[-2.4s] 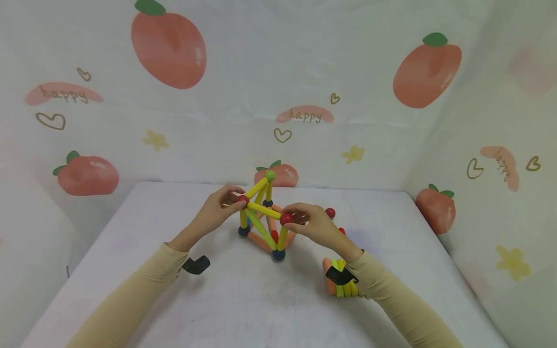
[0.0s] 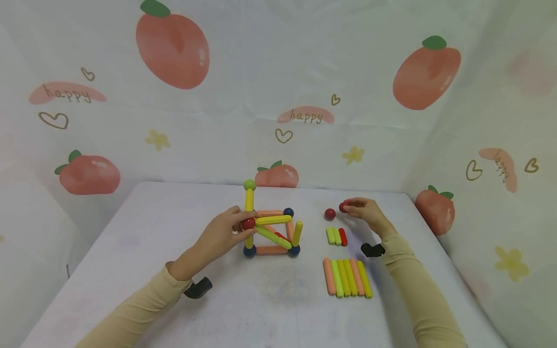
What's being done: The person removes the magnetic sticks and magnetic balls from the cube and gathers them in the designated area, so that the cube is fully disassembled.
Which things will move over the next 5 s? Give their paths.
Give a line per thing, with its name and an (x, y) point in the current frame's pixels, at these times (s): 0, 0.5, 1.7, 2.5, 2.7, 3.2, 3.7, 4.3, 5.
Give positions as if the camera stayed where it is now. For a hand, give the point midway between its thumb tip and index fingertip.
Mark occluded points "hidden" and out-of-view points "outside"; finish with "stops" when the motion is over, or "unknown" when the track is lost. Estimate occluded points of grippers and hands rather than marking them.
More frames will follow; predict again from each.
long yellow magnetic stick: (274, 219) (274, 219) (274, 219) (269, 220) (269, 221) (270, 221) (303, 226) (321, 261) (322, 273)
right hand: (343, 206) (340, 211) (335, 199) (259, 222) (258, 223) (258, 221) (290, 216) (316, 248) (316, 259)

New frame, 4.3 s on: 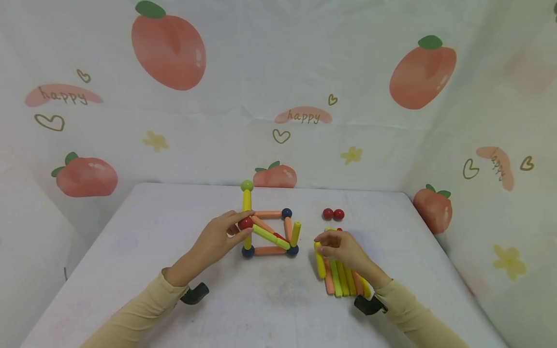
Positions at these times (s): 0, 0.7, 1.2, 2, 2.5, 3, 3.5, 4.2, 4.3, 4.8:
long yellow magnetic stick: (319, 261) (321, 273) stops
long yellow magnetic stick: (295, 234) (295, 234) (295, 234) (295, 234) (295, 232) (293, 231) (297, 227) (330, 238) (330, 241) (314, 264)
right hand: (314, 248) (314, 259) (314, 262) (294, 226) (289, 225) (289, 224) (292, 220) (326, 227) (326, 232) (309, 253)

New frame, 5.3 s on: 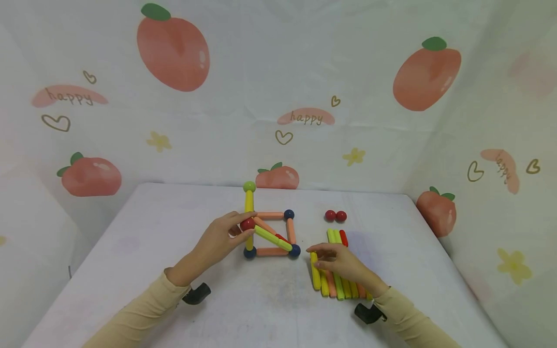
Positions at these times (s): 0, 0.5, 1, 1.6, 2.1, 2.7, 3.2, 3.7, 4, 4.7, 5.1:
right hand: (308, 259) (307, 261) (307, 266) (307, 267) (283, 237) (253, 231) (253, 232) (255, 227) (256, 225) (253, 233) (250, 227)

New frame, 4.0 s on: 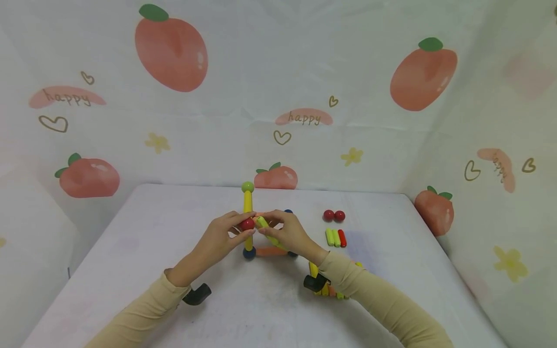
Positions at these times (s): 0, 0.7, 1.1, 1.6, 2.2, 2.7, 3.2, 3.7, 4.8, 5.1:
red magnetic ball: (248, 224) (248, 224) (247, 224) (247, 223) (254, 215) (314, 203) (353, 210) (351, 215) stops
right hand: (255, 225) (252, 233) (249, 227) (240, 227) (248, 217) (311, 204) (351, 210) (349, 215) (350, 215) (352, 208)

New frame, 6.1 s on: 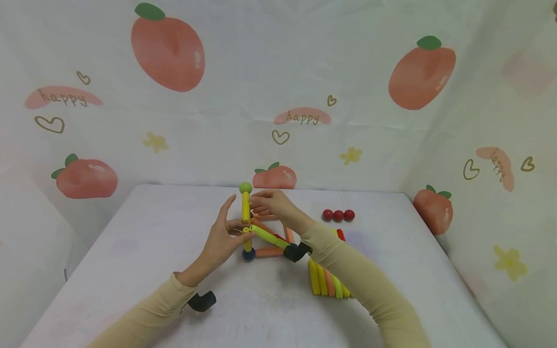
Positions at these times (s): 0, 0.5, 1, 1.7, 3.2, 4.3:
long yellow magnetic stick: (245, 207) (245, 206) (246, 206) (266, 208) (304, 269) (307, 276)
left hand: (242, 216) (241, 216) (243, 218) (251, 227) stops
right hand: (247, 201) (239, 204) (242, 199) (262, 198) (296, 259) (298, 266)

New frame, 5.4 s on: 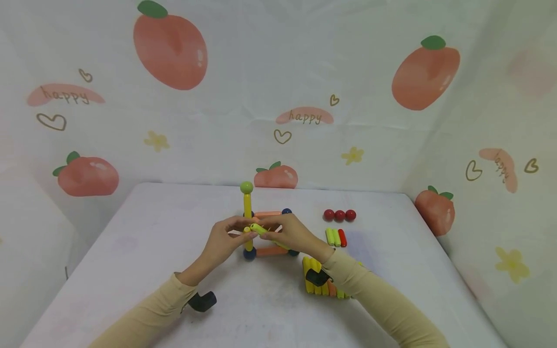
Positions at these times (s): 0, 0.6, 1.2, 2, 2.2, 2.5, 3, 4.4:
long lime-green magnetic stick: (263, 231) (270, 226) (276, 220) (306, 256) (305, 262) (302, 268) (301, 274) (301, 281)
right hand: (255, 233) (261, 222) (269, 215) (298, 245) (298, 252) (296, 259) stops

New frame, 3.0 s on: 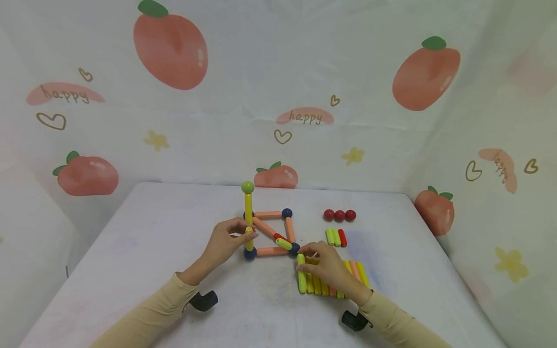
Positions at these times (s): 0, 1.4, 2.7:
right hand: (295, 263) (295, 263) (279, 239)

